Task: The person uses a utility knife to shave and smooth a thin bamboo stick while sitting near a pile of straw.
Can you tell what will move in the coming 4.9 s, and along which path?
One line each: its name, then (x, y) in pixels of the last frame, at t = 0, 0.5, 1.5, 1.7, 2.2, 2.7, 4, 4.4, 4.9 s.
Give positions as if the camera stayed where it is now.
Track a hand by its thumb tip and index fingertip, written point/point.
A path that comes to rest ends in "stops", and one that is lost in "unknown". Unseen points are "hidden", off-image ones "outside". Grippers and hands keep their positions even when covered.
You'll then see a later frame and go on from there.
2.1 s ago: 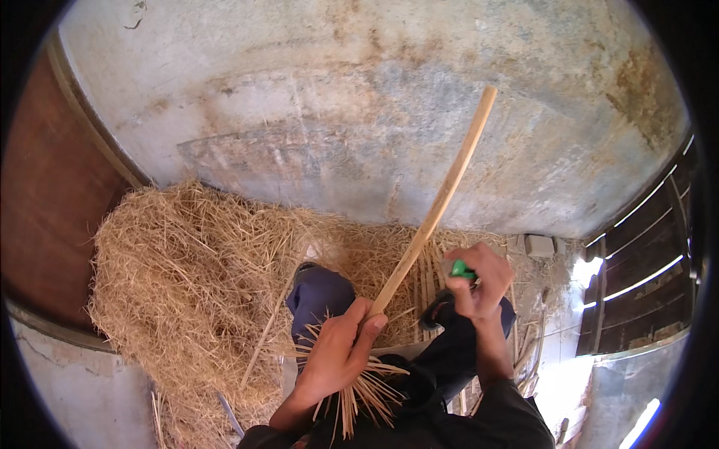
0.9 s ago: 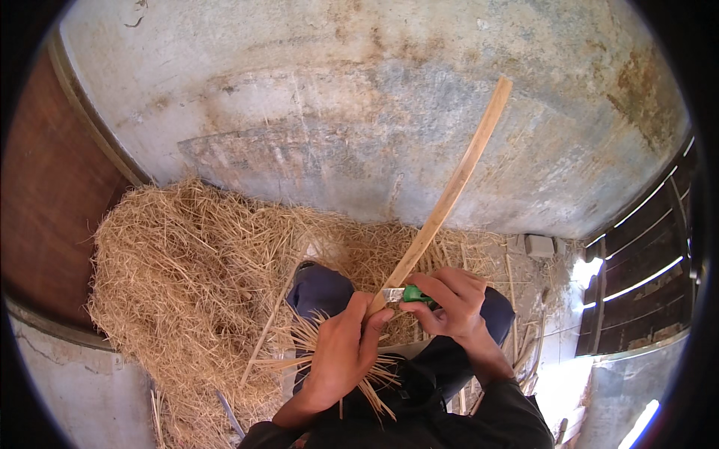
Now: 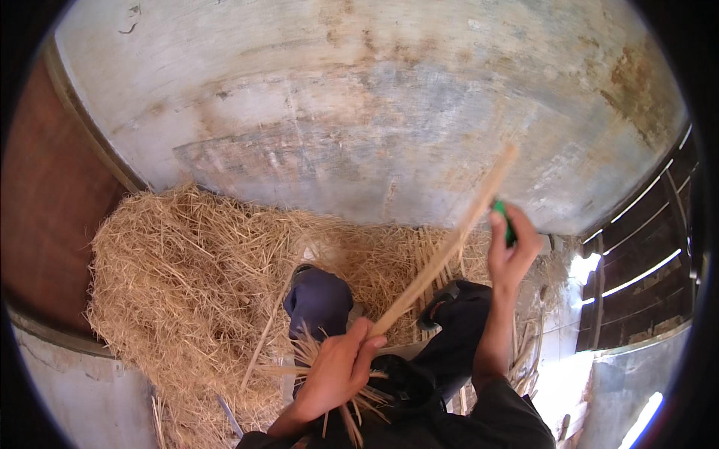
bamboo stick with bristled end: (426, 276) (407, 245) (418, 248) (417, 249) (417, 250) (414, 250) (399, 273) (363, 251) (350, 284)
green utility knife: (502, 217) (437, 288) (407, 298) (406, 297) (408, 295) (412, 288) (474, 226) (469, 231) (440, 255)
left hand: (381, 337)/(371, 339) (372, 318)/(365, 319) (381, 320)/(370, 328) (380, 319)/(370, 326) (379, 318)/(371, 325) (376, 318)/(370, 323) (364, 323)/(369, 313) (313, 291)/(312, 275) (305, 322)/(309, 303)
right hand: (482, 221)/(486, 214) (419, 296)/(433, 274) (394, 306)/(408, 284) (394, 304)/(408, 284) (395, 302)/(411, 282) (399, 295)/(414, 276) (460, 231)/(463, 227) (450, 236)/(460, 223) (422, 267)/(430, 249)

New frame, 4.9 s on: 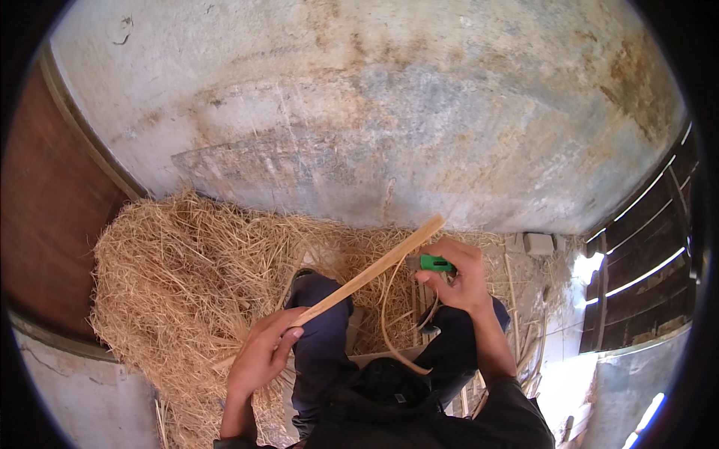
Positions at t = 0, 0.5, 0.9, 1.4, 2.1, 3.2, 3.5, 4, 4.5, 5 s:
bamboo stick with bristled end: (343, 292) (332, 310) (330, 297) (354, 299) (357, 293) (363, 305) (333, 296) (366, 277) (356, 248) (413, 285)
green utility knife: (434, 263) (407, 291) (433, 261) (469, 242) (437, 265) (458, 258) (505, 217) (387, 303) (412, 289) (413, 305)
left hand: (298, 329)/(302, 311) (297, 337)/(303, 319) (332, 305)/(333, 285) (368, 300)/(365, 274) (350, 305)/(349, 287) (354, 315)/(354, 301) (324, 310)/(325, 297) (346, 299)/(345, 278) (330, 289)/(330, 259) (382, 312)/(388, 281)
right hand: (415, 274)/(423, 256) (397, 302)/(397, 284) (410, 269)/(409, 248) (447, 230)/(432, 233) (419, 274)/(430, 255) (438, 256)/(456, 246) (496, 214)/(494, 215) (368, 313)/(382, 290) (389, 298)/(404, 277) (386, 314)/(407, 283)

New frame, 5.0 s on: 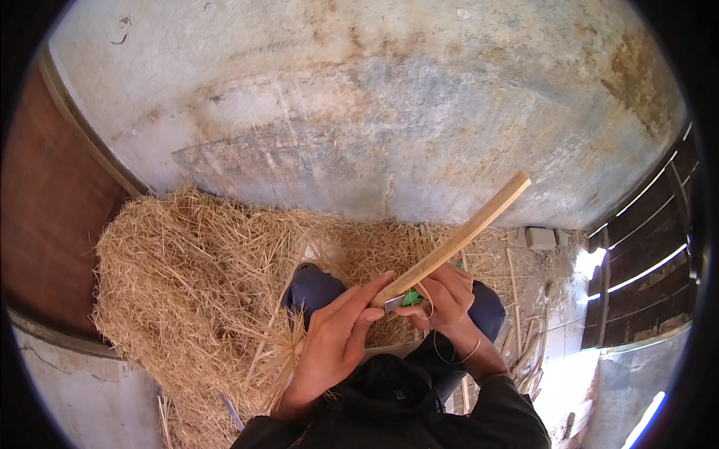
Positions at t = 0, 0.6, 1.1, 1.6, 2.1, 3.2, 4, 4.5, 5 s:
bamboo stick with bristled end: (411, 277) (417, 286) (417, 290) (408, 294) (353, 294) (391, 284) (378, 294) (344, 310) (362, 311)
green utility knife: (412, 297) (417, 300) (422, 300) (441, 287) (486, 208) (407, 291) (432, 270) (532, 199) (466, 246)
left hand: (380, 304)/(386, 273) (385, 310)/(389, 290) (383, 317)/(387, 299) (377, 319)/(382, 304) (337, 309)/(348, 301) (367, 312)/(370, 296) (352, 316)/(363, 308) (330, 326)/(341, 322) (355, 322)/(360, 309)
right hand: (385, 307)/(406, 275) (391, 311)/(418, 282) (395, 308)/(424, 283) (416, 286)/(443, 267) (479, 205)/(483, 204) (387, 298)/(406, 274) (410, 274)/(430, 257) (522, 201)/(516, 198) (428, 249)/(422, 239)

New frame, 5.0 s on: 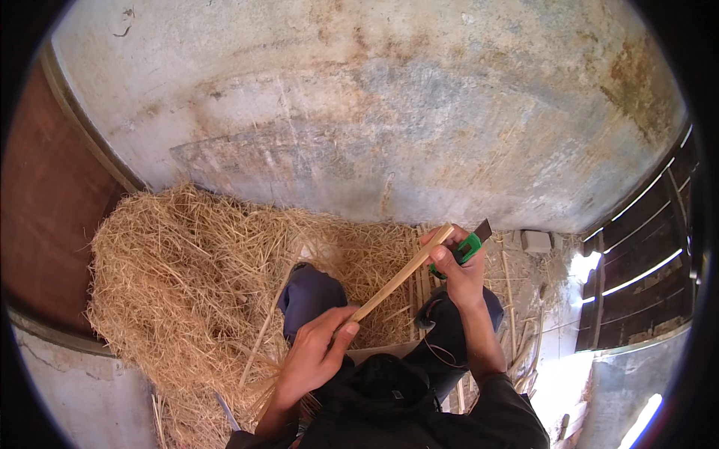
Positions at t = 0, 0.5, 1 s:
green utility knife: (467, 247) (450, 265) (409, 300)
left hand: (357, 321)/(362, 308) (369, 320)/(372, 294) (370, 322)/(374, 300)
right hand: (430, 249)/(424, 239) (436, 283)/(431, 257) (384, 311)/(408, 284)

